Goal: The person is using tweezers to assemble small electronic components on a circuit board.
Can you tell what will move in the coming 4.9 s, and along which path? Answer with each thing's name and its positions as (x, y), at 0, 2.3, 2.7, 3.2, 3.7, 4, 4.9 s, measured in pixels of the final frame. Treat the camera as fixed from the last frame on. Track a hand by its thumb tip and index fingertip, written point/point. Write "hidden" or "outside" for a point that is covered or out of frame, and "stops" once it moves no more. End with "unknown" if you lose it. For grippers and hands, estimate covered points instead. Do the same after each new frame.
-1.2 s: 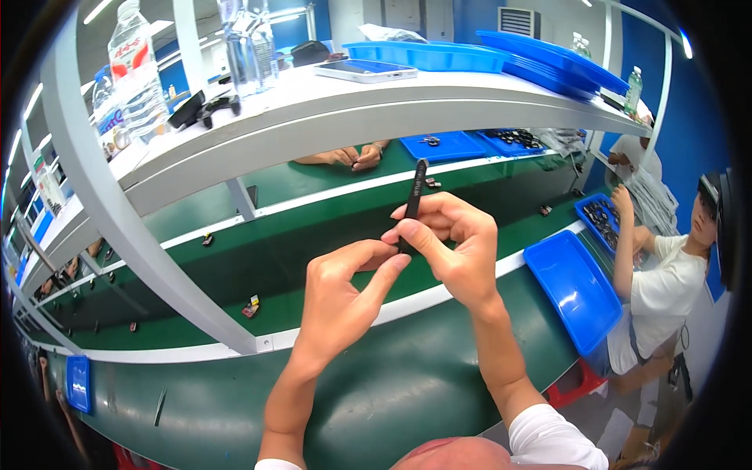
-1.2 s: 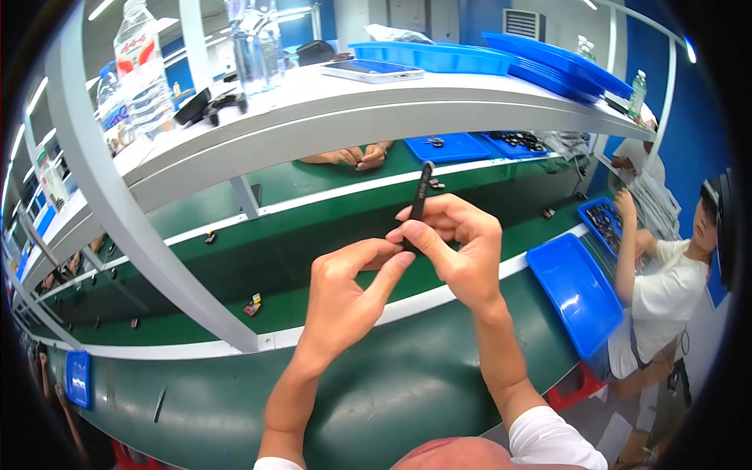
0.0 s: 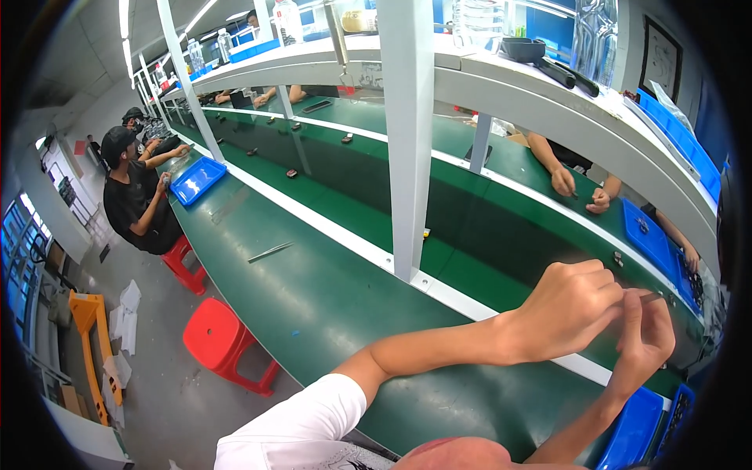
black tweezers: (645, 297) hidden (602, 282) (601, 274) (598, 274) (598, 268) (602, 277)
left hand: (610, 314)/(608, 300) (604, 317)/(602, 309) (588, 284)/(601, 278) (579, 293)/(584, 288) (583, 296)/(584, 287) (584, 282)/(581, 275) (586, 283)/(596, 272)
right hand: (633, 295)/(628, 299) (636, 314)/(634, 298) (600, 287)/(612, 288) (600, 295)/(614, 296) (601, 292)/(616, 293) (595, 293)/(612, 290) (600, 295)/(619, 293)

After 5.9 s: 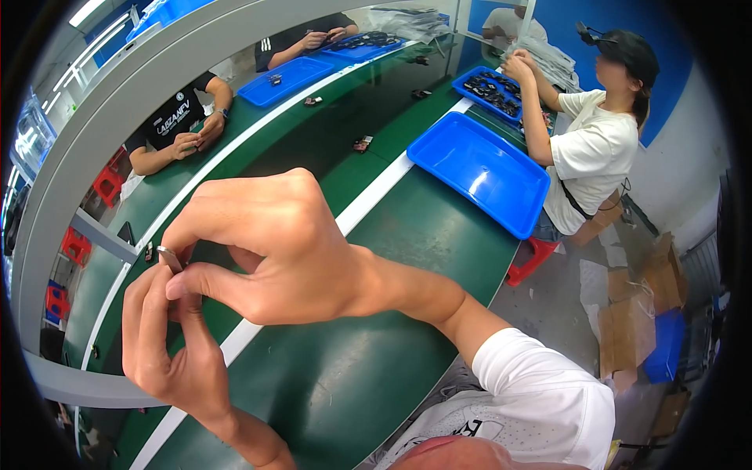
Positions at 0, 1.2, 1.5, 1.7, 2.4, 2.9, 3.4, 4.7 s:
black tweezers: (172, 261) (186, 274) (187, 273) (190, 272) (171, 279) (159, 281) (167, 275) (178, 235)
left hand: (181, 280)/(169, 261) (186, 278)/(178, 268) (188, 277)/(180, 268) (188, 277)/(184, 269) (171, 285)/(162, 269) (165, 285)/(150, 264) (170, 279)/(151, 254) (182, 264)/(150, 226)
right hand: (184, 277)/(184, 251) (202, 276)/(195, 264) (203, 275)/(197, 262) (206, 275)/(199, 263) (195, 278)/(196, 262) (188, 280)/(190, 260) (191, 279)/(193, 256) (197, 261)/(207, 229)

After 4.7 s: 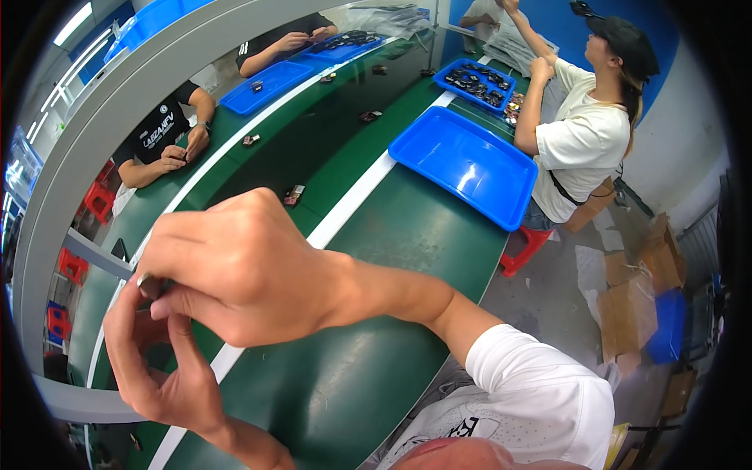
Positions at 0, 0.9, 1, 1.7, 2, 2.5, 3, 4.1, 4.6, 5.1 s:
black tweezers: (150, 287) (156, 240) (154, 242) (164, 232) (160, 279) (177, 295) (318, 211) (316, 243) (297, 281) (318, 297)
small black circuit module with battery: (369, 116) (369, 116) (369, 116) (369, 116) (369, 116) (369, 116) (369, 116) (250, 291) (288, 317) (298, 314)
left hand: (160, 306)/(127, 279) (160, 368)/(170, 338) (183, 384)/(174, 335) (332, 407)/(336, 396) (295, 417)/(280, 403) (134, 445)/(134, 407) (183, 245)/(188, 247) (246, 286)/(246, 285) (283, 319)/(281, 310) (290, 322)/(287, 311)
right hand: (168, 310)/(170, 285) (159, 275)/(164, 252) (159, 276)/(164, 252) (170, 301)/(180, 263) (165, 305)/(164, 277) (182, 313)/(180, 298) (308, 219)/(309, 211) (313, 242)/(314, 239) (296, 290)/(293, 278) (311, 308)/(312, 298)

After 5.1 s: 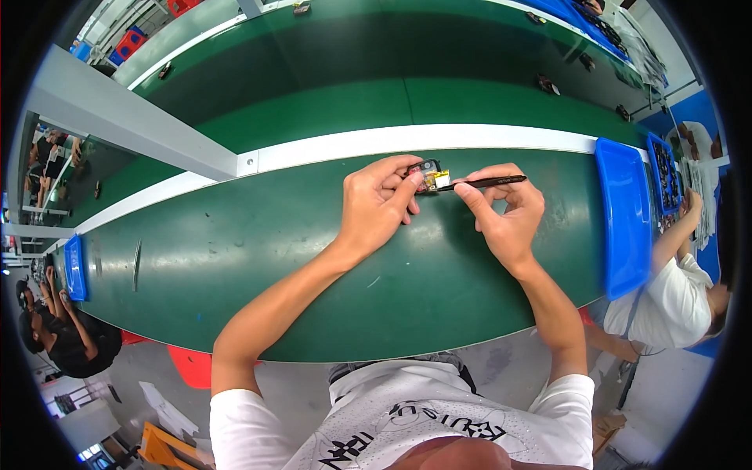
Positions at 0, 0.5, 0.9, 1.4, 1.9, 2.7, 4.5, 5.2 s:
black tweezers: (479, 183) (476, 178) (477, 175) (478, 175) (482, 187) (479, 196) (454, 202) (474, 170)
small black circuit module with battery: (428, 176) (430, 175) (432, 175) (434, 178) (432, 180) (426, 182) (433, 183) (331, 81)
left hand: (419, 176)/(421, 163) (423, 177)/(425, 163) (425, 180)/(426, 162) (426, 181)/(429, 165) (424, 177)/(430, 166) (422, 175)/(431, 168) (418, 179)/(418, 168) (434, 53)/(435, 49)
right hand: (461, 186)/(471, 178) (462, 182)/(471, 174) (465, 177)/(472, 172) (464, 178)/(471, 172) (461, 189)/(471, 182) (458, 195)/(469, 190) (443, 200)/(448, 198) (458, 171)/(468, 164)

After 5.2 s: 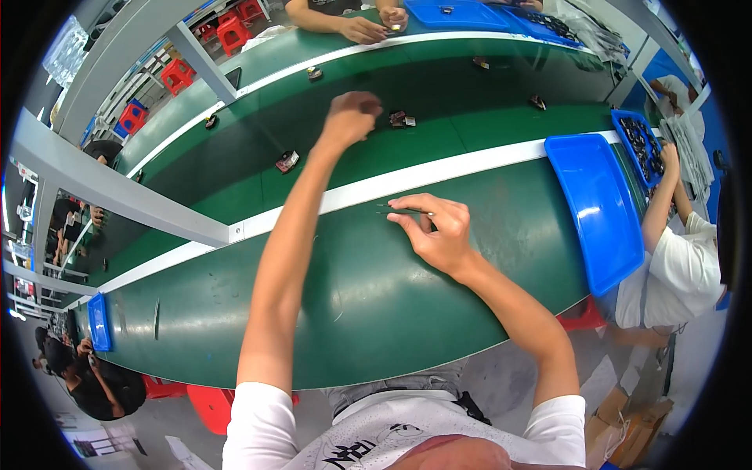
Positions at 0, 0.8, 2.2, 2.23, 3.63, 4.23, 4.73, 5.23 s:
black tweezers: (408, 210) (418, 193) (411, 217) (412, 217) (413, 210) stops
small black circuit module with battery: (402, 119) (362, 150) (346, 217) (347, 217) (353, 219) stops
left hand: (372, 111)/(374, 106) (359, 140)/(356, 143) (370, 215)/(366, 203) (370, 215)/(366, 203) (367, 212)/(370, 202) (365, 210)/(366, 201) unknown
right hand: (395, 214)/(399, 207) (405, 200)/(411, 190) (398, 219)/(407, 222) (399, 219)/(408, 222) (402, 216)/(405, 207) stops

